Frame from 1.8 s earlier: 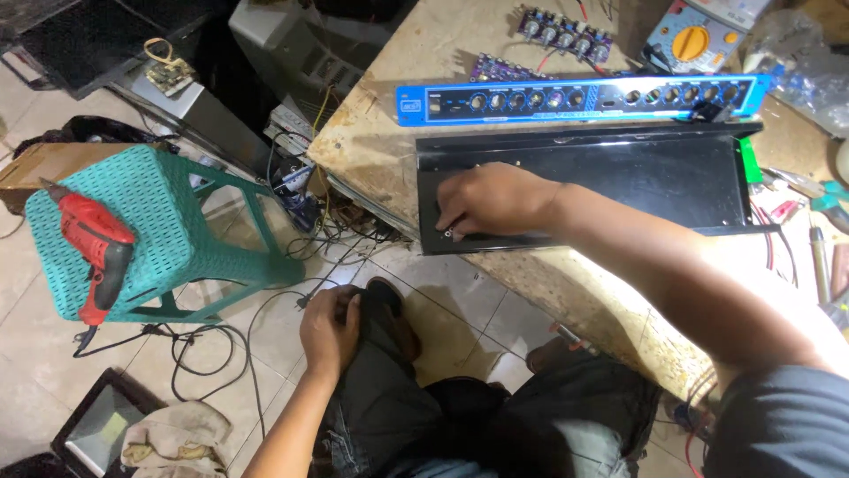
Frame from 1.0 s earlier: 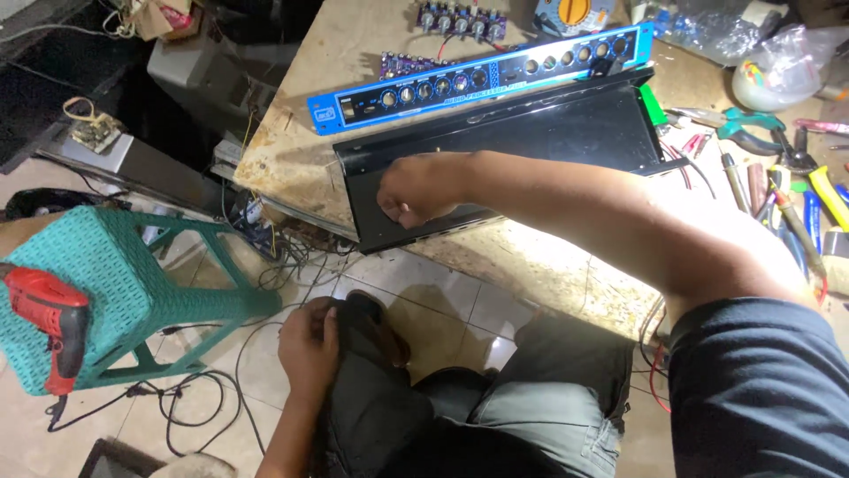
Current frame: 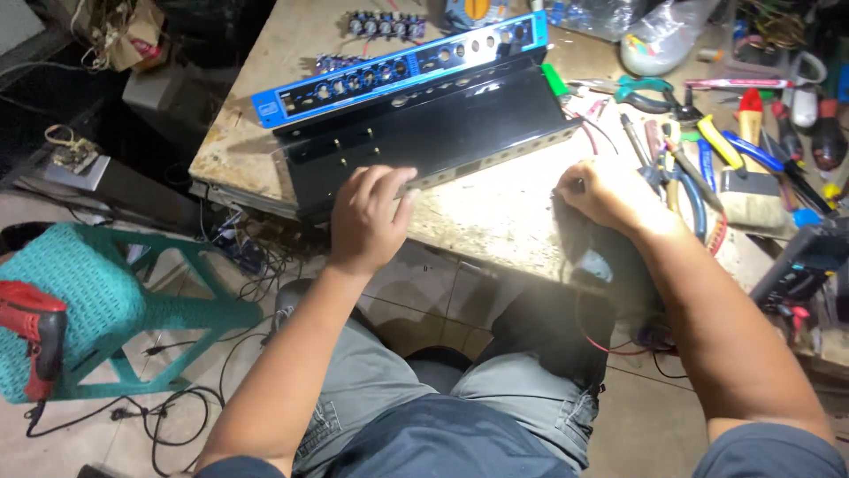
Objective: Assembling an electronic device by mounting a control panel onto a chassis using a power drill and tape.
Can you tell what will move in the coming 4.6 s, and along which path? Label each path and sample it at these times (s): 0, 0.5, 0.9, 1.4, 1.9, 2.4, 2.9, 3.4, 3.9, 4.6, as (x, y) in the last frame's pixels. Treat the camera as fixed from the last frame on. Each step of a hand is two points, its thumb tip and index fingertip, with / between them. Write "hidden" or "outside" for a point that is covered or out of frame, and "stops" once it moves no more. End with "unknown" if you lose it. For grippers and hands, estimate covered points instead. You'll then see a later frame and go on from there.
left hand: (411, 193)/(413, 172) (442, 184)/(446, 169) (443, 181)/(424, 175) (416, 192)/(397, 181) (333, 211)/(339, 200) (330, 224)/(327, 198) (318, 236)/(317, 191) (307, 186)/(323, 175) (401, 200)/(396, 175) (417, 195)/(409, 169)
right hand: (563, 193)/(561, 188) (556, 187)/(535, 152) (483, 165)/(496, 145) (509, 149)/(507, 136) (432, 179)/(441, 165) (415, 197)/(420, 175) (588, 140)/(605, 131) (605, 278)/(627, 270) (451, 368)/(465, 358) (452, 388)/(482, 371)

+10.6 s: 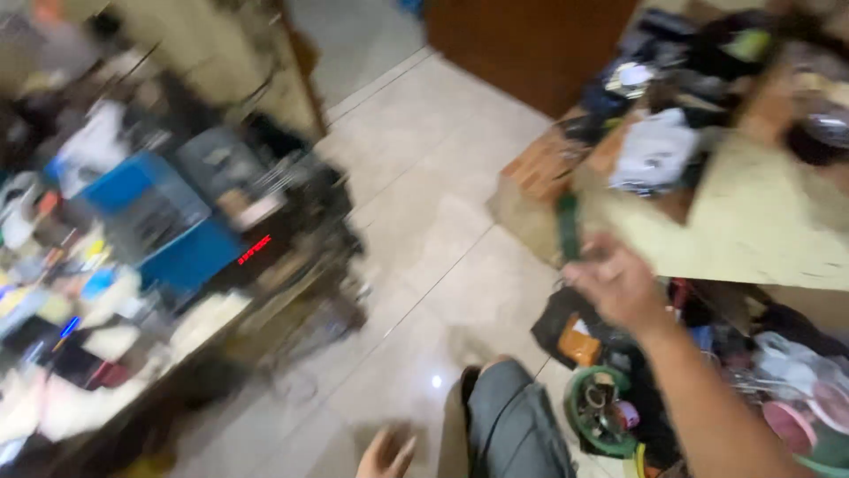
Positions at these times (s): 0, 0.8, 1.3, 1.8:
green tape roll: (569, 228) outside outside outside
left hand: (414, 441)/(409, 425) outside outside outside
right hand: (573, 271)/(575, 278) outside outside outside

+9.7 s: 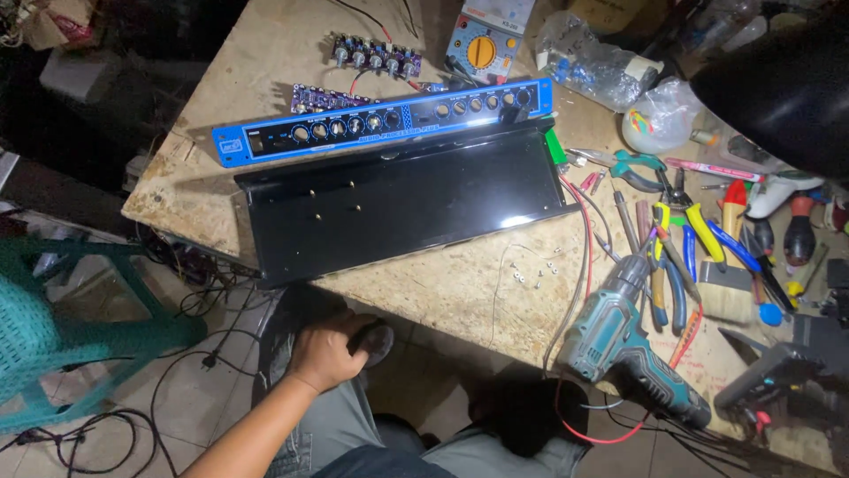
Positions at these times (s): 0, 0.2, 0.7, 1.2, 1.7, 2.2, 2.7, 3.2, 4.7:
green tape roll: (371, 343) (376, 352) (395, 464) outside outside outside outside outside outside
scissors: hidden hidden outside outside outside outside (422, 470) (419, 462) (473, 477)
left hand: (372, 345)/(371, 328) (381, 351)/(366, 343) (406, 442)/(402, 429) outside/(428, 454) outside outside (397, 470)/(400, 467) outside/(390, 472) (403, 466)/(388, 455)

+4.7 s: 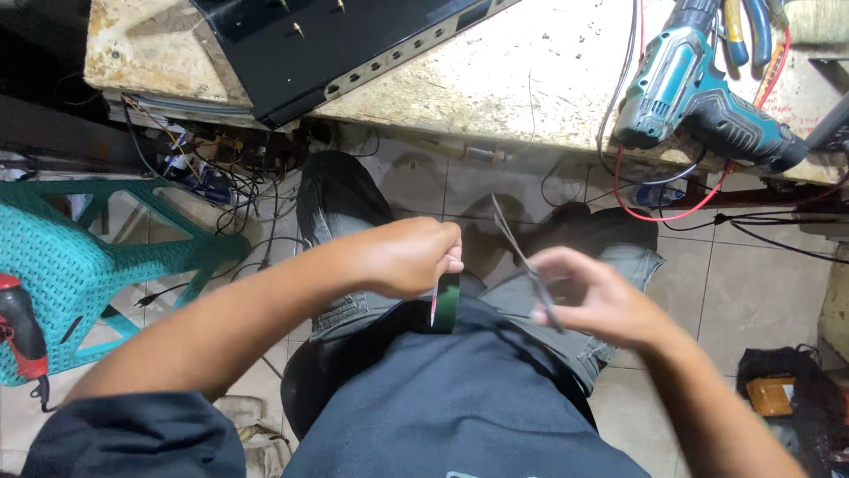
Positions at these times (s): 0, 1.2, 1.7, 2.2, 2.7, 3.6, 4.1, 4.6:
green tape roll: (446, 301) (446, 305) (446, 308) (430, 309) (443, 306) outside outside outside
scissors: (531, 270) (504, 296) (502, 300) (506, 297) (461, 295) outside outside outside
small piece of green tape: hidden hidden hidden hidden (429, 231) (456, 156) (437, 151) (433, 156)
left hand: (457, 267)/(440, 265) (464, 257)/(453, 263) (464, 259)/(449, 269) (443, 249)/(428, 245) (445, 318)/(423, 239) (448, 181)/(441, 161) (430, 167)/(423, 154) (427, 174)/(418, 160)
right hand: (532, 323)/(528, 269) (533, 337)/(505, 301) (531, 339)/(505, 307) (510, 368)/(497, 290) (451, 347)/(465, 295) outside outside outside

